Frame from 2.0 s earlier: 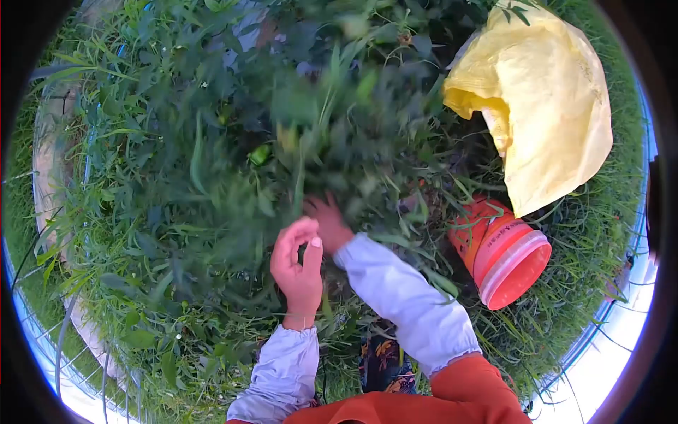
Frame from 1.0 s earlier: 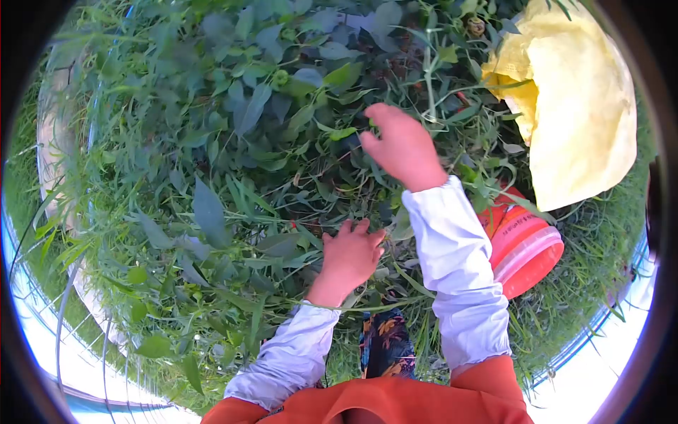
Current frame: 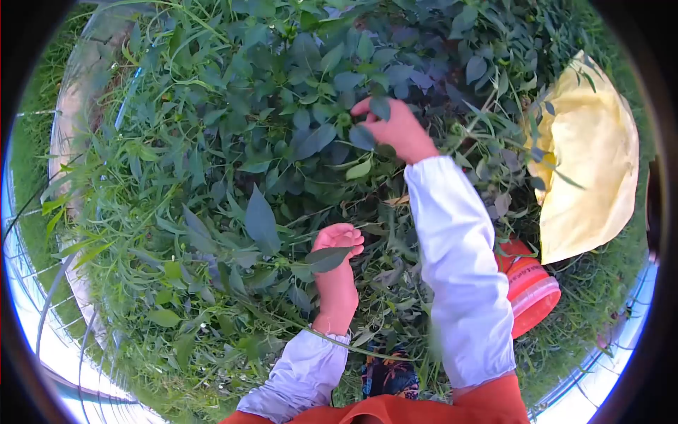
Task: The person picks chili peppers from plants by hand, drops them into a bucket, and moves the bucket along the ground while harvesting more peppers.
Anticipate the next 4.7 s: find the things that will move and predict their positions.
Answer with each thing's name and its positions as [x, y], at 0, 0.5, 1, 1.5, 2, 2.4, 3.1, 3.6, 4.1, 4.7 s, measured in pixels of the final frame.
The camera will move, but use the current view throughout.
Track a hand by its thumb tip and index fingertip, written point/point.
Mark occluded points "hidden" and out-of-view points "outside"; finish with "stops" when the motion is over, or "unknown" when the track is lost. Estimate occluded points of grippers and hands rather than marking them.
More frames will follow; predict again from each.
small green chili pepper: hidden hidden [350, 178] [350, 178] hidden hidden [519, 305] hidden hidden hidden
left hand: [349, 233]/[349, 228] [331, 236]/[314, 216] [389, 241]/[371, 223] [402, 248]/[376, 233] [387, 239]/[384, 238] [389, 220]/[372, 208] [373, 221]/[377, 245] [370, 222]/[380, 231] [342, 217]/[349, 218] [263, 211]/[260, 205]
right hand: [356, 126]/[357, 116] [325, 168]/[334, 166] [370, 243]/[370, 228] [417, 141]/[407, 158] [365, 214]/[370, 194] [366, 243]/[368, 223] [524, 290]/[525, 285] [585, 240]/[591, 231] [252, 47]/[247, 32] [304, 209]/[280, 196]

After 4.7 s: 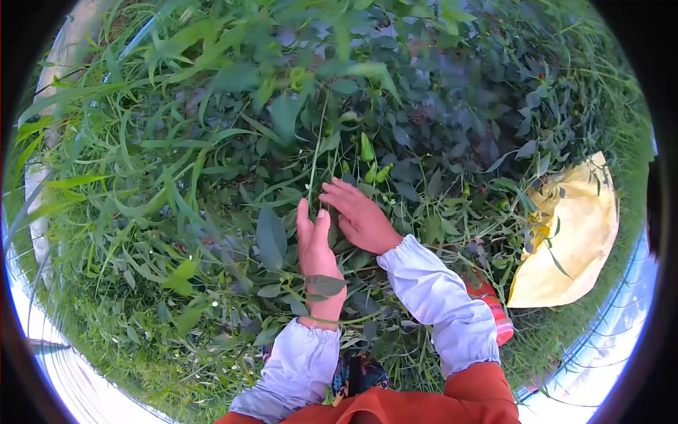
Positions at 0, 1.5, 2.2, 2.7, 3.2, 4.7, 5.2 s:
handful of green chili peppers: [370, 164] [405, 168] [376, 150] [354, 137] [381, 32] [400, 154] [378, 164]
left hand: [321, 214]/[303, 200] [416, 251]/[389, 223] [402, 262]/[394, 249] [410, 264]/[401, 249] [413, 251]/[393, 227] [415, 268]/[397, 242] [418, 269]/[397, 242]
right hand: [346, 216]/[326, 196] [389, 161]/[393, 161] [328, 129]/[338, 126] [340, 137]/[350, 133] [367, 29]/[367, 24] [382, 135]/[382, 143] [371, 146]/[370, 151]

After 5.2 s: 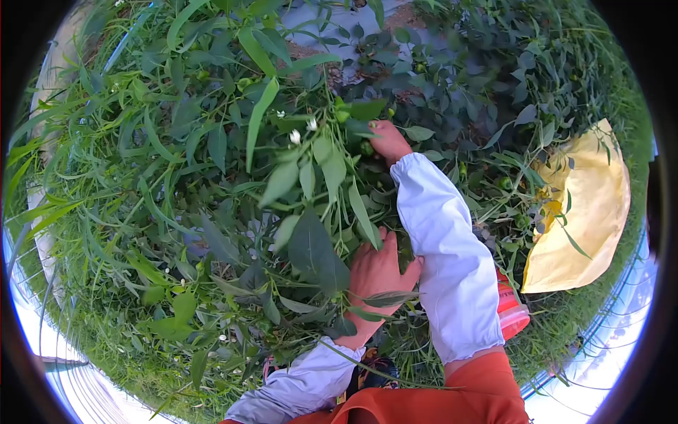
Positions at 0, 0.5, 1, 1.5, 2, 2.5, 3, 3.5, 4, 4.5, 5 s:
handful of green chili peppers: [368, 147] [395, 164] [430, 187] [499, 348] hidden hidden hidden hidden hidden hidden hidden
left hand: [416, 259]/[389, 229] [421, 257]/[395, 228] [422, 259]/[395, 228] [428, 267]/[408, 240] [295, 251]/[288, 238] [208, 272]/[214, 257] [205, 271]/[207, 260] [227, 260]/[227, 249] [225, 258]/[224, 247] [229, 255]/[227, 245] [224, 253]/[223, 241]
right hand: [356, 129]/[356, 134] [345, 148]/[348, 142] [413, 188]/[420, 179] [507, 338]/[503, 339] [541, 279]/[545, 273] [215, 148]/[222, 140] [237, 220]/[228, 208] [255, 209]/[254, 200] [268, 155]/[258, 141] [265, 152]/[262, 134] [231, 145]/[231, 161]

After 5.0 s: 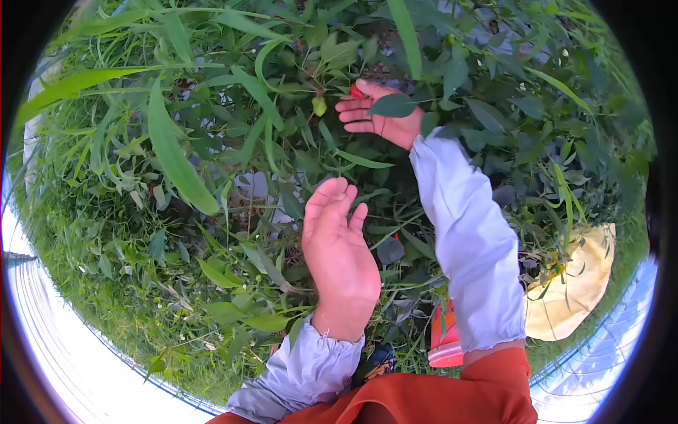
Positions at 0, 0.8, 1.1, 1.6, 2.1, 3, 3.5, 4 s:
leafy pepper branch: hidden hidden hidden [341, 141] [322, 140] [349, 238] [448, 409] outside
left hand: [341, 200]/[332, 183] [381, 206]/[378, 189] [394, 207]/[390, 193] [387, 207]/[384, 193] [385, 206]/[384, 193] [287, 263]/[282, 247] outside/[433, 410] outside
right hand: [364, 80]/[348, 94] [368, 107]/[356, 104] [320, 124]/[297, 132] [363, 103]/[326, 100] [345, 110]/[309, 107] [362, 226]/[338, 228] [458, 410]/[448, 409] outside

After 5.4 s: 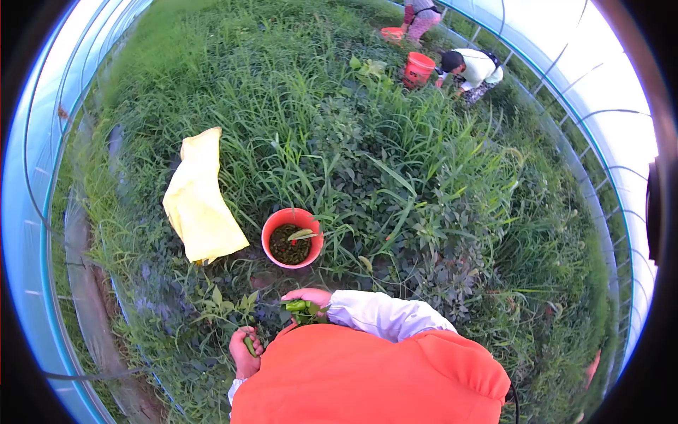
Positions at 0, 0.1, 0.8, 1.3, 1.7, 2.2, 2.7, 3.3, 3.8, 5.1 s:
leafy pepper branch: [304, 311] [303, 310] [287, 286] [286, 307] [289, 310] [286, 320] [295, 305] [282, 321] [293, 324] [290, 301]
handful of green chili peppers: [250, 346] [252, 347] hidden hidden [252, 319] [268, 303] [237, 324] [258, 327] [263, 342] [241, 336]
left hand: [244, 332]/[249, 329] [247, 333]/[250, 330] [238, 328]/[240, 327] [279, 322]/[269, 307] [230, 312]/[237, 308] [273, 311]/[266, 299] [231, 315]/[233, 312] [257, 331]/[253, 318] [261, 335]/[260, 332] [225, 326]/[233, 325]
right hand: [283, 296]/[284, 303] [283, 297]/[286, 306] [270, 255]/[264, 266] [273, 281]/[261, 296] [273, 288]/[265, 303] [265, 297]/[259, 304] [278, 275]/[260, 286] [269, 299]/[250, 298] [282, 319]/[272, 320] [283, 307]/[285, 296]

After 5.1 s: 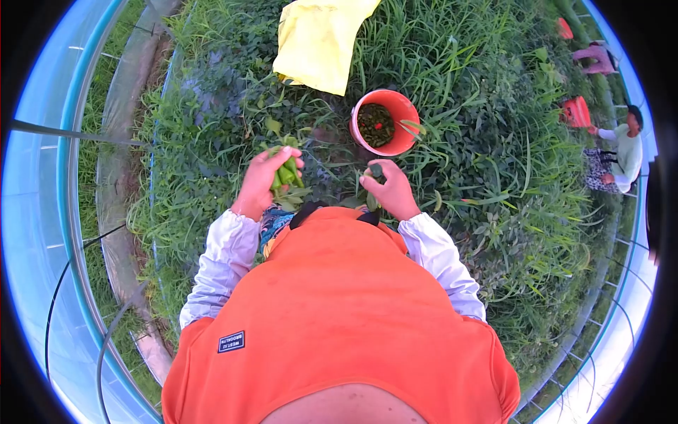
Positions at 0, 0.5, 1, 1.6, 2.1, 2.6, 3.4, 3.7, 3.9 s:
leafy pepper branch: [375, 178] [353, 161] hidden hidden hidden hidden hidden hidden hidden
handful of green chili peppers: [285, 171] [317, 176] [318, 184] [293, 149] [295, 150] [388, 125] hidden hidden hidden
left hand: [290, 150]/[297, 154] [326, 162]/[329, 164] [332, 171]/[334, 176] [284, 122]/[289, 122] [287, 126]/[291, 127] [334, 104]/[327, 110] [257, 222]/[261, 221] [257, 234]/[261, 233] [253, 215]/[257, 216]
right hand: [365, 178]/[373, 168] [327, 162]/[325, 162] [339, 167]/[350, 170] [292, 177]/[304, 187] [341, 185]/[348, 180] [420, 155]/[415, 153] [421, 176]/[418, 175] [369, 155]/[363, 155] [321, 113]/[313, 108]

